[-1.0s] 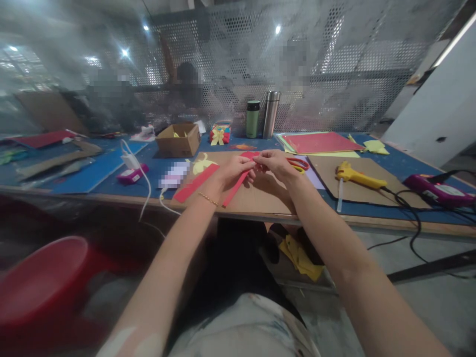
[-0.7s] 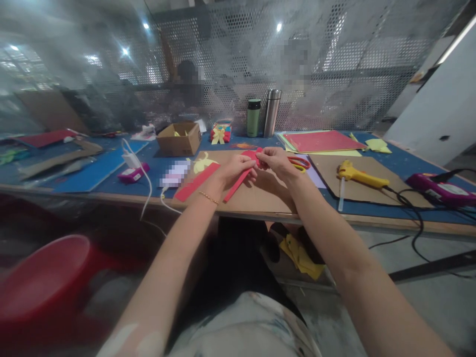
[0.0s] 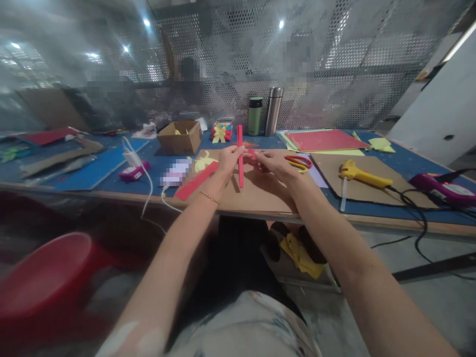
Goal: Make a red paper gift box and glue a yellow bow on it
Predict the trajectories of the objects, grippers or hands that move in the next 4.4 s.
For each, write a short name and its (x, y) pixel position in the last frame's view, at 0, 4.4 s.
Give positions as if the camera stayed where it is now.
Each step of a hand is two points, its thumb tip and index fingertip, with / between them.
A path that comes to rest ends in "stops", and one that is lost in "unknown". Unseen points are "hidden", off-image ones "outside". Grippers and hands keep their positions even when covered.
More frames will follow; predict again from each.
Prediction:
left hand: (249, 146)/(247, 153) (220, 142)/(220, 136)
right hand: (247, 150)/(256, 166) (249, 173)/(260, 177)

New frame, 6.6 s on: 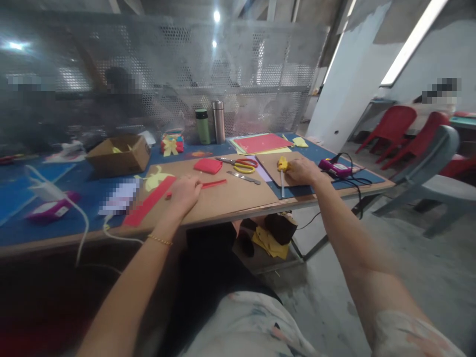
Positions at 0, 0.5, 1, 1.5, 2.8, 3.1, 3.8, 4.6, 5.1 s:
yellow hot glue gun: (286, 166) (289, 166) (268, 164) (238, 177) (240, 175) (241, 175) (240, 175) (242, 175) (230, 180)
right hand: (288, 170)/(289, 170) (291, 170)/(291, 170) (271, 166)/(271, 175) (242, 180)/(243, 186) (245, 177)/(247, 184) (245, 177)/(247, 184) (243, 178)/(246, 184) (244, 178)/(247, 184) (234, 182)/(238, 188)

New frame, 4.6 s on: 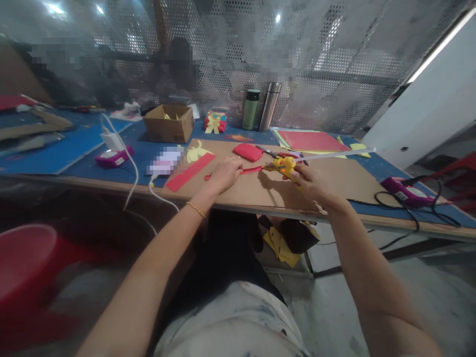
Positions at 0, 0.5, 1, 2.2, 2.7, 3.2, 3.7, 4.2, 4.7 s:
narrow red paper strip: (241, 172) (238, 172) (223, 177) (220, 179) (215, 180) stops
yellow hot glue gun: (287, 168) (273, 170) (265, 168) (249, 172) (244, 173) (236, 174) (233, 175) stops
left hand: (240, 170)/(240, 174) (231, 169)/(238, 167) (212, 177)/(212, 179) (210, 177)/(214, 177) (206, 179)/(209, 182) (199, 180)/(211, 181) stops
right hand: (286, 171)/(284, 179) (273, 173)/(273, 180) (265, 173)/(263, 180) (251, 177)/(254, 184) (245, 178)/(246, 187) (237, 180)/(237, 186) (234, 181)/(233, 187) stops

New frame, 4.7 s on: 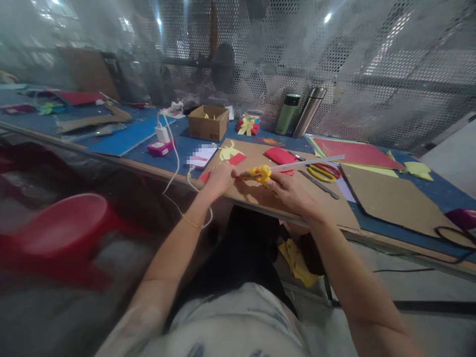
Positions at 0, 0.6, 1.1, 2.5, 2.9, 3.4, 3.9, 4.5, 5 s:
narrow red paper strip: (242, 178) (251, 178) (255, 175) (252, 178) (254, 177) (261, 178) (261, 179) (273, 180) (271, 179)
yellow hot glue gun: (263, 175) (290, 172) (424, 172) (392, 196) stops
left hand: (227, 176)/(238, 178) (231, 175)/(237, 180) (231, 174)/(233, 181) (232, 176)/(235, 179) (237, 177)/(242, 179) (242, 177)/(250, 181) (243, 178)/(250, 180) (265, 180)/(274, 181) (264, 180)/(280, 178)
right hand: (263, 181)/(260, 186) (291, 177)/(286, 186) (415, 178)/(403, 187) (270, 180)/(267, 186) (272, 180)/(266, 185) (277, 174)/(269, 178) (278, 178)/(271, 183) (302, 172)/(289, 172) (294, 177)/(286, 182)

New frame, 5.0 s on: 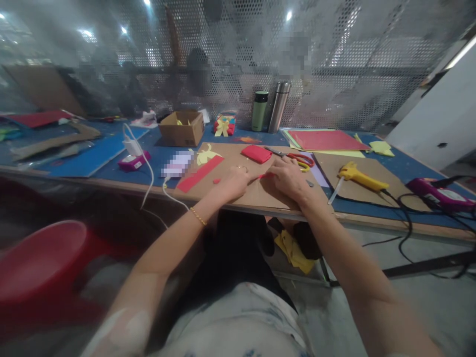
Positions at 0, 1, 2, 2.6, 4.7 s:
left hand: (244, 180)/(259, 176) (250, 178)/(264, 176) (247, 178)/(261, 177) (244, 178)/(250, 185) (249, 155)/(247, 147)
right hand: (272, 173)/(266, 179) (275, 172)/(267, 175) (274, 173)/(266, 177) (266, 175)/(259, 179) (273, 145)/(269, 150)

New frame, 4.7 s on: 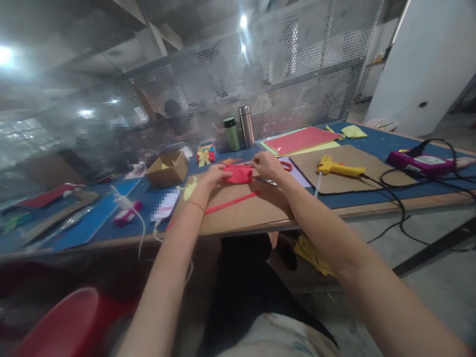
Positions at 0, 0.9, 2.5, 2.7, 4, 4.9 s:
narrow red paper strip: (231, 203) (231, 203) (231, 203) (231, 203) (231, 203) (228, 217)
folded red paper box: (238, 175) (235, 174) (208, 163) (218, 164) (233, 189) (229, 191)
yellow hot glue gun: (338, 169) (338, 169) (338, 169) (338, 169) (283, 186) (250, 206)
left hand: (234, 177)/(229, 171) (236, 179)/(234, 167) (205, 156)/(205, 150) (215, 158)/(212, 151) (233, 178)/(232, 180) (229, 210)/(231, 213)
right hand: (252, 162)/(251, 167) (241, 178)/(236, 170) (249, 203)/(249, 206) (261, 199)/(257, 201) (290, 186)/(306, 198) (253, 207)/(262, 216)

